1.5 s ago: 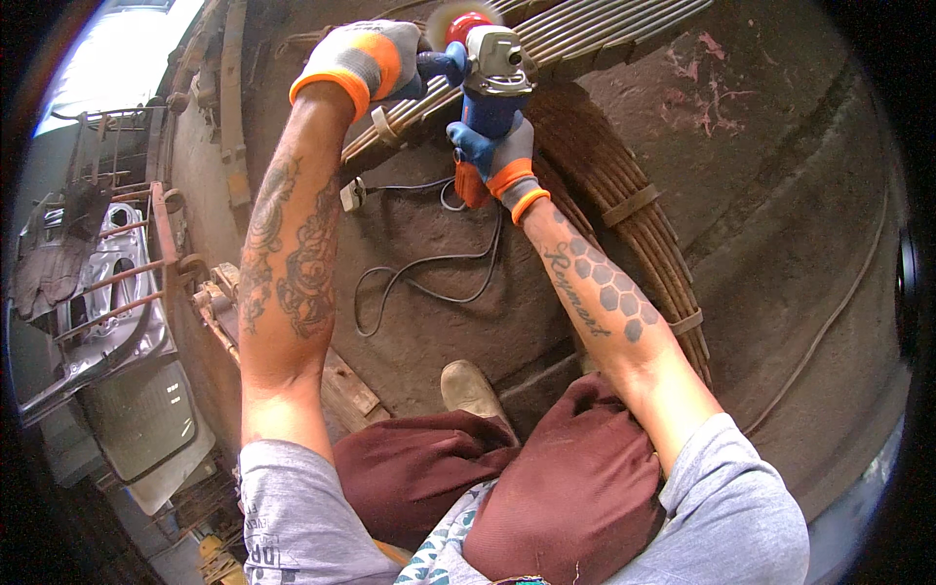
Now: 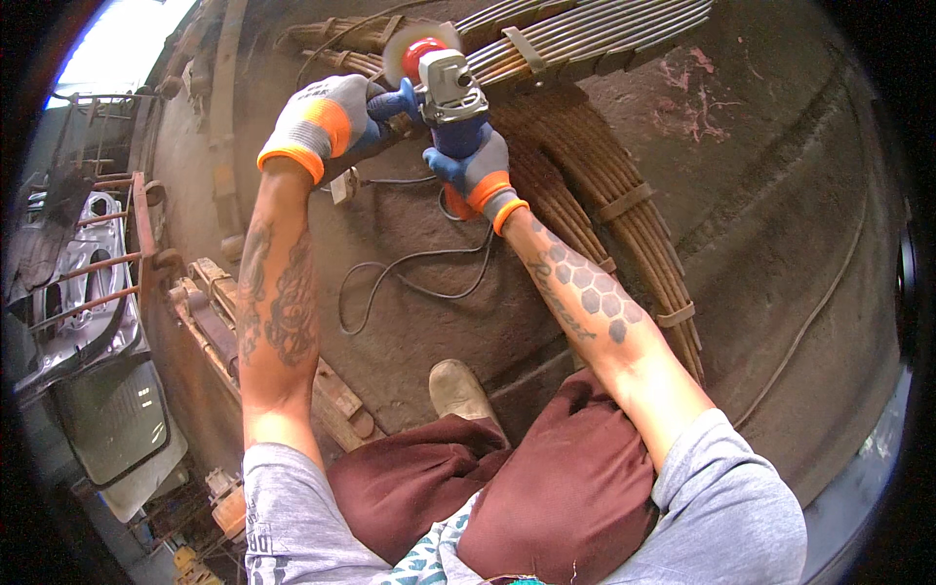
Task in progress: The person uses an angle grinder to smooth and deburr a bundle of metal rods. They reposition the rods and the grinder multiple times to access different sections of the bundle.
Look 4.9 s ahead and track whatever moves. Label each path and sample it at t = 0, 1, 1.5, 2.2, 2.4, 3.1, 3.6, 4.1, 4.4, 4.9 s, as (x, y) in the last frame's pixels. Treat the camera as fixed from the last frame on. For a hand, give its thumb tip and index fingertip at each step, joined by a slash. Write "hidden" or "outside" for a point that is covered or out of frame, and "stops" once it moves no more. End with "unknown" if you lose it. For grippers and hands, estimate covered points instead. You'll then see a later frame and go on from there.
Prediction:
blue and orange corded angle grinder: (452, 105) (435, 116) (469, 117) (468, 122) (464, 124) (439, 130) (446, 125) (472, 114) (477, 109) (480, 105)
left hand: (372, 122)/(375, 101) (369, 151)/(359, 133) (386, 145)/(390, 124) (388, 151)/(386, 138) (384, 159)/(387, 145) (366, 165)/(361, 154) (362, 163)/(366, 147) (391, 130)/(397, 116) (398, 120)/(394, 104) (399, 109)/(405, 96)
right hand: (425, 152)/(446, 127) (414, 168)/(431, 133) (438, 168)/(457, 142) (440, 169)/(462, 143) (440, 172)/(463, 144) (422, 179)/(443, 146) (422, 176)/(442, 148) (439, 166)/(461, 136) (436, 160)/(458, 136) (442, 155)/(466, 131)

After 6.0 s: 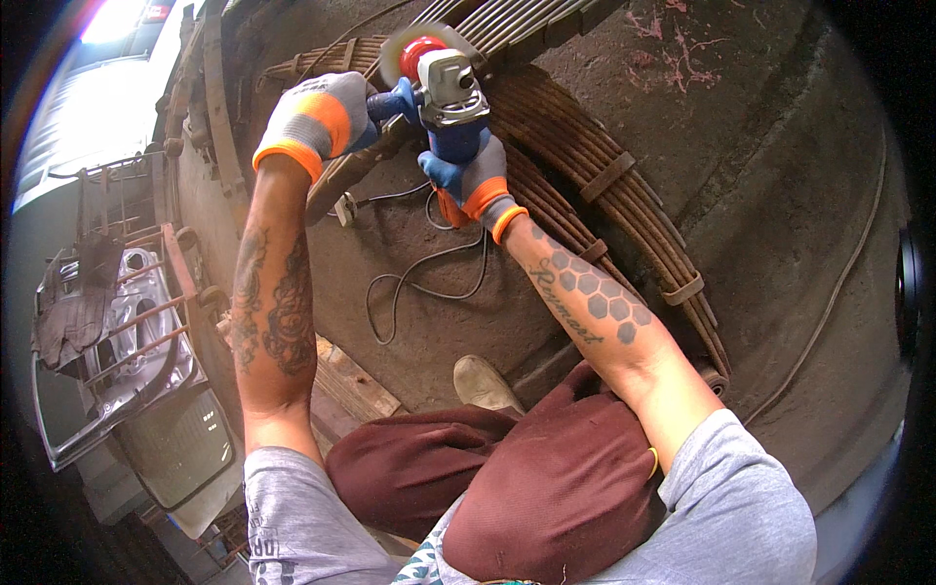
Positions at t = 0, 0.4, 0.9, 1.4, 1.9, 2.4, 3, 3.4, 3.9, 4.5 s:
blue and orange corded angle grinder: (452, 104) (450, 97) (448, 95) (449, 96) (418, 118) (435, 108) (441, 125) (458, 113) (475, 89) (410, 145)
left hand: (367, 125)/(359, 108) (369, 117)/(360, 105) (364, 114)/(357, 107) (363, 115)/(357, 108) (355, 159)/(348, 148) (359, 146)/(356, 129) (363, 165)/(366, 145) (372, 145)/(373, 129) (374, 102)/(371, 95) (340, 186)/(340, 170)
right hand: (421, 160)/(443, 135) (421, 152)/(440, 123) (427, 149)/(442, 121) (426, 150)/(444, 121) (413, 173)/(434, 144) (425, 168)/(443, 136) (424, 178)/(443, 146) (430, 171)/(448, 137) (437, 147)/(456, 119) (401, 197)/(417, 165)

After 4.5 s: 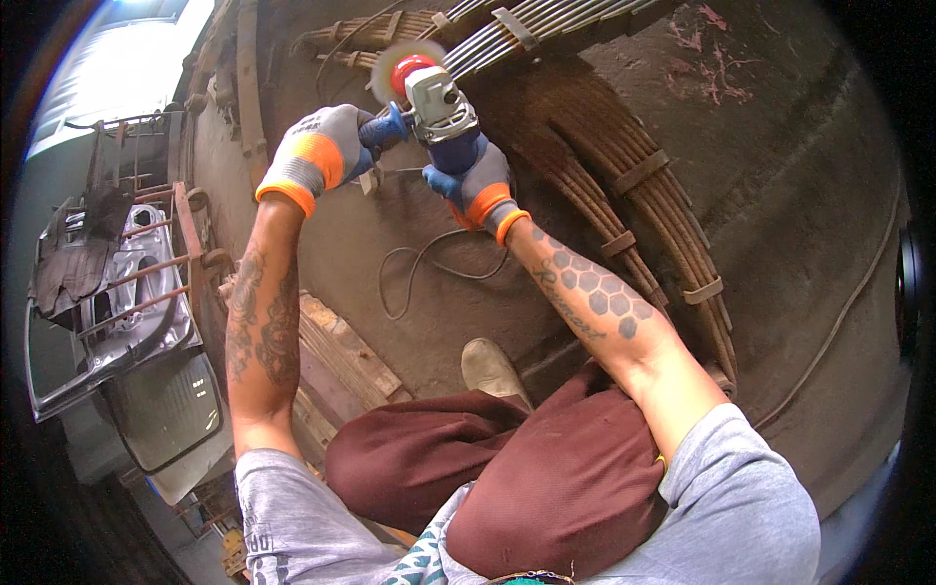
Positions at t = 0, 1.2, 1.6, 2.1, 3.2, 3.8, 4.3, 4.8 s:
blue and orange corded angle grinder: (440, 117) (431, 120) (399, 114) (289, 238) (486, 88) (504, 66) (497, 54) (515, 79)
left hand: (365, 148)/(366, 133) (366, 168)/(367, 157) (345, 157)/(341, 145) (210, 313)/(211, 290) (406, 117)/(408, 114) (421, 100)/(426, 103) (413, 81)/(412, 92) (425, 96)/(422, 111)
right hand: (424, 169)/(443, 140) (429, 175)/(447, 140) (411, 174)/(431, 147) (292, 334)/(339, 277) (493, 144)/(534, 127) (503, 103)/(544, 94) (491, 85)/(534, 85) (503, 115)/(544, 120)

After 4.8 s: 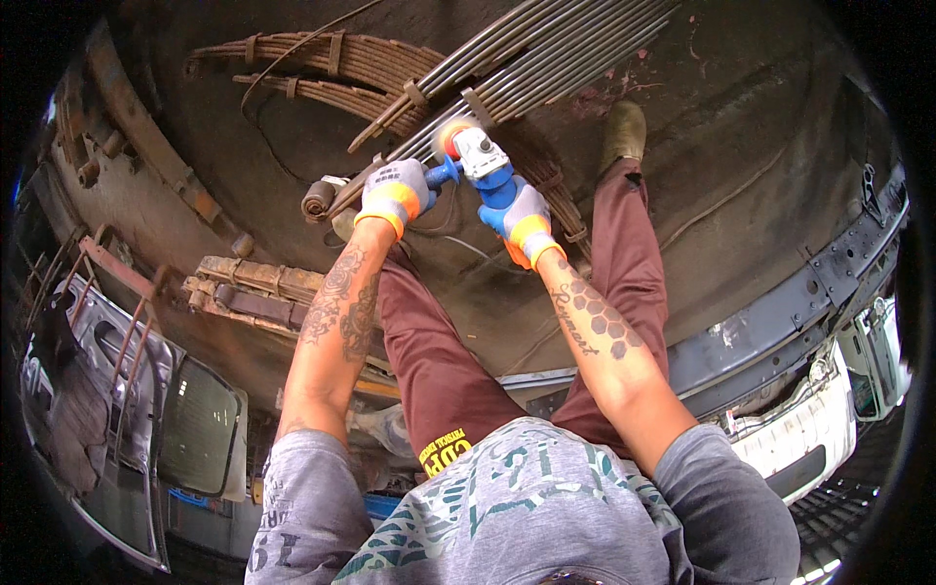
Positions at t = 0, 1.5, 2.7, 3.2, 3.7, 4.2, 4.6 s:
blue and orange corded angle grinder: (484, 165) (495, 170) (488, 151) (486, 148) (476, 139) (452, 198) (497, 564)
left hand: (429, 186)/(419, 183) (441, 182)/(431, 179) (430, 174)/(420, 173) (433, 171)/(420, 172) (419, 175)/(411, 172) (374, 286)/(339, 262) outside
right hand: (485, 205)/(499, 187) (485, 211)/(497, 199) (484, 198)/(494, 180) (484, 195)/(494, 176) (485, 189)/(494, 174) (464, 249)/(472, 204) (463, 418)/(460, 338)

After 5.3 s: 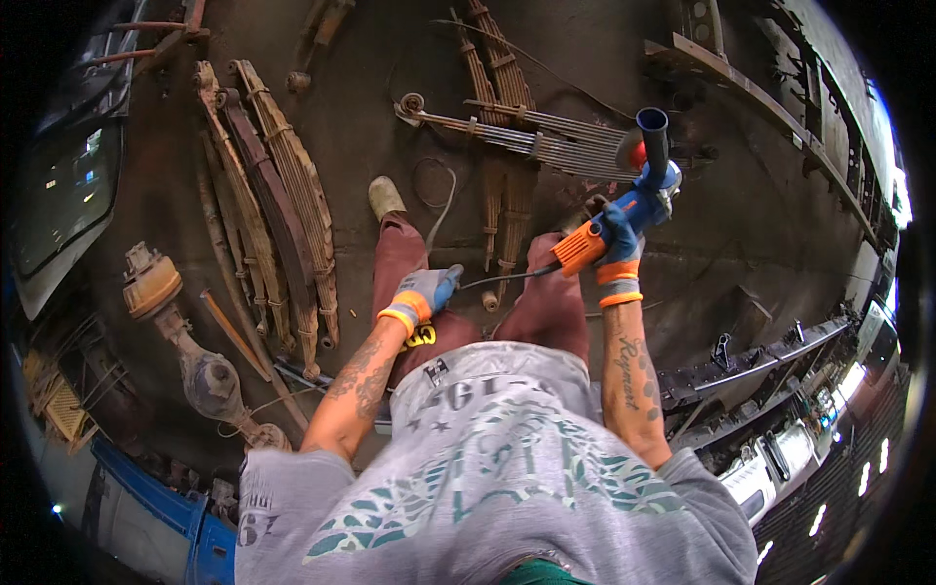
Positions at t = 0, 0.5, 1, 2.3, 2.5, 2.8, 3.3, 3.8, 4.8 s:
blue and orange corded angle grinder: (638, 202) (614, 179) (646, 181) (641, 143) (639, 136) (589, 152) (556, 177) (519, 149) (494, 137)
left hand: (460, 272)/(452, 286) (463, 274)/(455, 281) (466, 303)/(458, 310) (488, 295)/(482, 310) (527, 311)/(522, 319) (561, 297)/(551, 295) (551, 258)/(514, 254) (539, 176)/(532, 186) (517, 163)/(513, 177)
right hand: (610, 208)/(607, 201) (592, 192)/(590, 189) (631, 192)/(627, 192) (627, 168)/(624, 169) (629, 166)/(625, 165) (596, 184)/(595, 176) (583, 205)/(579, 183) (549, 147)/(534, 134) (522, 133)/(510, 122)

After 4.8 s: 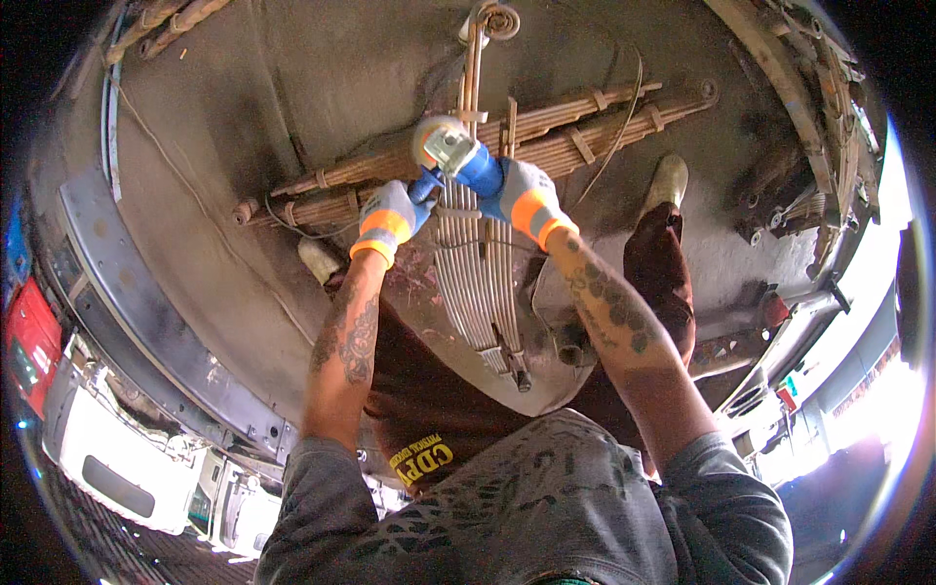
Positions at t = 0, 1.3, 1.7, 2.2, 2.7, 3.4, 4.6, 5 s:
blue and orange corded angle grinder: (465, 161) (501, 176) (497, 165) (496, 170) (488, 163) (503, 157) (486, 153) (475, 165)
left hand: (431, 203)/(410, 201) (478, 214)/(458, 215) (465, 202)/(447, 204) (463, 202)/(447, 206) (457, 202)/(446, 202) (462, 187)/(446, 189) (441, 187)/(423, 188) (435, 193)/(419, 195)
right hand: (481, 205)/(494, 181) (521, 214)/(523, 193) (512, 208)/(516, 184) (505, 209)/(509, 187) (499, 206)/(503, 184) (505, 201)/(514, 184) (488, 200)/(499, 174) (478, 206)/(493, 180)

